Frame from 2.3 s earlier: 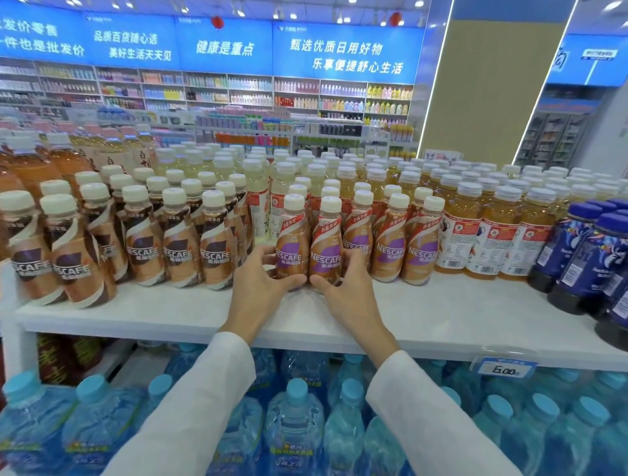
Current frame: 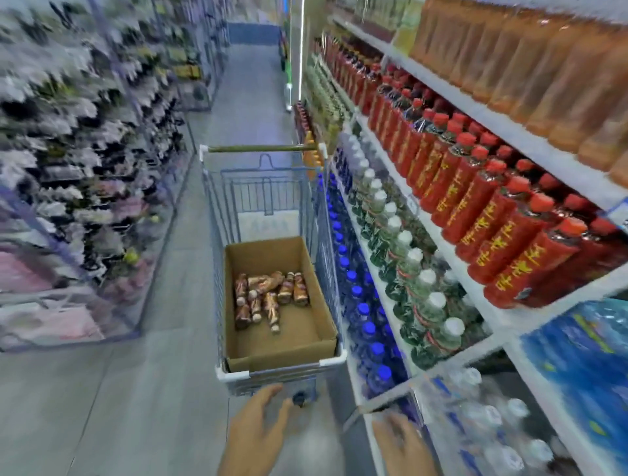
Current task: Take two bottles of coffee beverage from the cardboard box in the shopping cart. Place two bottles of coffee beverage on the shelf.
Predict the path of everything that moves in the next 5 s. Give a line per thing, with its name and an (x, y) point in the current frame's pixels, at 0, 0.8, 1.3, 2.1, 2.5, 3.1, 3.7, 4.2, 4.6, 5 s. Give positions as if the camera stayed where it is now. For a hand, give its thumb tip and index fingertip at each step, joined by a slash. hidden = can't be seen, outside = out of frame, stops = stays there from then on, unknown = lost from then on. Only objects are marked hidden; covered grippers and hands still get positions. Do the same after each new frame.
Nescafe coffee bottle with purple label: (271, 282) (271, 282) (258, 295) (232, 321) (233, 329) (235, 326) (229, 313) (260, 262) (310, 272) (491, 384)
Nescafe coffee bottle with purple label: (272, 310) (272, 310) (272, 310) (272, 310) (270, 311) (272, 317) (262, 288) (293, 234) (347, 277) outside
left hand: (288, 401)/(282, 385) (274, 263)/(278, 276) unknown

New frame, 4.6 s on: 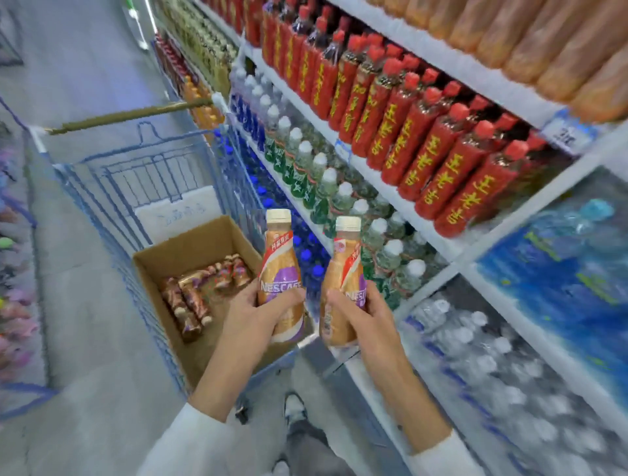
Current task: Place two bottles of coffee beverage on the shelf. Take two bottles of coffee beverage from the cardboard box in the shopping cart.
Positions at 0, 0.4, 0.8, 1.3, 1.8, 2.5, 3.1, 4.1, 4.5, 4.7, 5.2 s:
Nescafe coffee bottle with purple label: (282, 277) (584, 382) outside hidden outside outside outside outside hidden hidden hidden
Nescafe coffee bottle with purple label: (343, 282) outside outside hidden outside outside outside hidden hidden hidden hidden
left hand: (311, 299)/(303, 291) (590, 413)/(546, 375) outside outside outside outside outside outside (436, 423)/(413, 396) unknown
right hand: (335, 299)/(337, 282) outside outside unknown

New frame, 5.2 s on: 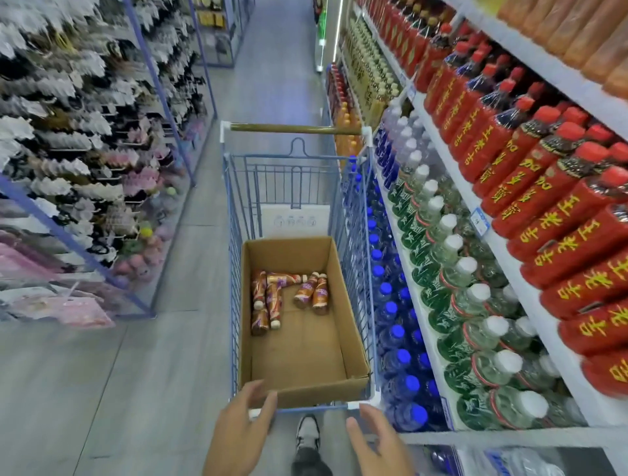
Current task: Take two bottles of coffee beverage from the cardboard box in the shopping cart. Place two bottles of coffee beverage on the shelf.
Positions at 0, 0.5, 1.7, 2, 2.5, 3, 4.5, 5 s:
Nescafe coffee bottle with purple label: (320, 294) (320, 294) (285, 287) (276, 297) (287, 273) (336, 278) hidden hidden
Nescafe coffee bottle with purple label: (305, 292) (305, 292) (309, 286) (303, 291) (318, 285) (374, 292) hidden hidden
left hand: (276, 387)/(269, 377) (301, 284)/(289, 288) (294, 293)/(283, 301) (285, 305)/(275, 311) (298, 287)/(283, 290) (347, 312)/(337, 297) unknown
right hand: (341, 415)/(349, 401) (334, 327)/(338, 324) (305, 285)/(321, 289) (294, 290)/(304, 296) (314, 285)/(314, 287) (367, 310)/(365, 296) unknown

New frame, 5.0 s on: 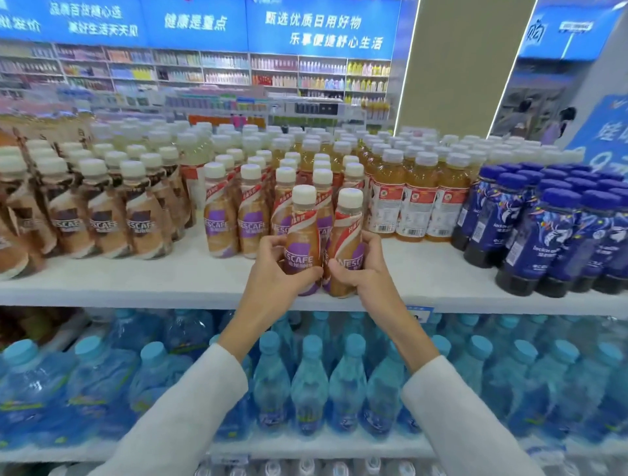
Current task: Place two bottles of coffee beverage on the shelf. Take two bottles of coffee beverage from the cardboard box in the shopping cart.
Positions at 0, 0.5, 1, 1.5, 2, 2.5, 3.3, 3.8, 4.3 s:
Nescafe coffee bottle with purple label: (302, 241) (300, 237) (280, 235) (249, 236) (203, 229) (203, 225) (204, 229) hidden hidden
Nescafe coffee bottle with purple label: (344, 243) (339, 240) (365, 226) (350, 219) (350, 218) (349, 218) (349, 222) hidden hidden
left hand: (326, 271)/(293, 241) (323, 280)/(288, 244) (300, 278)/(267, 246) (272, 277)/(238, 246) (228, 267)/(199, 236) (228, 261)/(195, 231) (142, 415)/(125, 389) outside unknown
right hand: (326, 266)/(347, 236) (316, 280)/(348, 245) (345, 253)/(369, 231) (336, 248)/(358, 226) (338, 246)/(358, 222) (336, 246)/(358, 218) (288, 343)/(298, 312) outside outside

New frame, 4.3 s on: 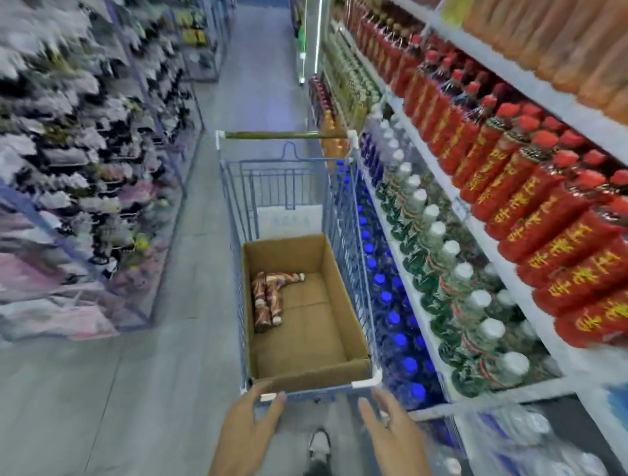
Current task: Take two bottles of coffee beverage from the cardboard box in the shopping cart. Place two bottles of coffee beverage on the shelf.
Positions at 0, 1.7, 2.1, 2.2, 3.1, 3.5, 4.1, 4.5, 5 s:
Nescafe coffee bottle with purple label: (284, 280) hidden hidden hidden (258, 341) (265, 337) (263, 335) (265, 309) (331, 304)
Nescafe coffee bottle with purple label: (262, 317) (262, 317) (262, 317) (262, 317) (262, 317) (288, 310) (298, 307) (311, 284) (388, 312)

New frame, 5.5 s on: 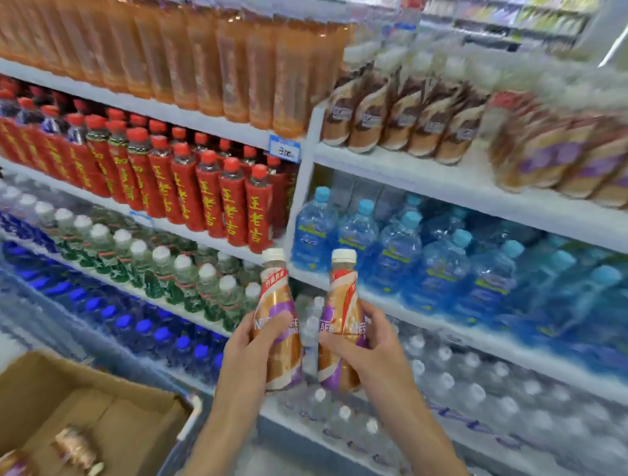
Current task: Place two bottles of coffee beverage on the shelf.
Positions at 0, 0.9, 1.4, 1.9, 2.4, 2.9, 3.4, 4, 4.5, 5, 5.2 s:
Nescafe coffee bottle with purple label: (518, 157) (518, 157) (518, 157) (518, 157) (518, 157) (518, 157) (518, 157) (533, 147) (538, 148) (559, 146) (569, 144)
Nescafe coffee bottle with purple label: (278, 320) outside (626, 170) (622, 170) (622, 166) (599, 156) (592, 154) (603, 154) stops
Nescafe coffee bottle with purple label: (342, 321) outside outside outside outside outside outside outside outside outside outside
left hand: (299, 318)/(294, 309) outside outside/(610, 158) (601, 206)/(591, 177) (615, 201)/(583, 173) (590, 192)/(567, 167) (581, 191)/(560, 169) (549, 173)/(526, 144) (539, 178)/(528, 143) (551, 185)/(524, 154) (522, 215)/(504, 195)
right hand: (326, 338)/(350, 305) outside outside (626, 214)/outside (622, 205)/outside (595, 192)/outside (592, 190)/outside (598, 193)/outside (599, 193)/outside (609, 198)/outside (594, 233)/(626, 212)

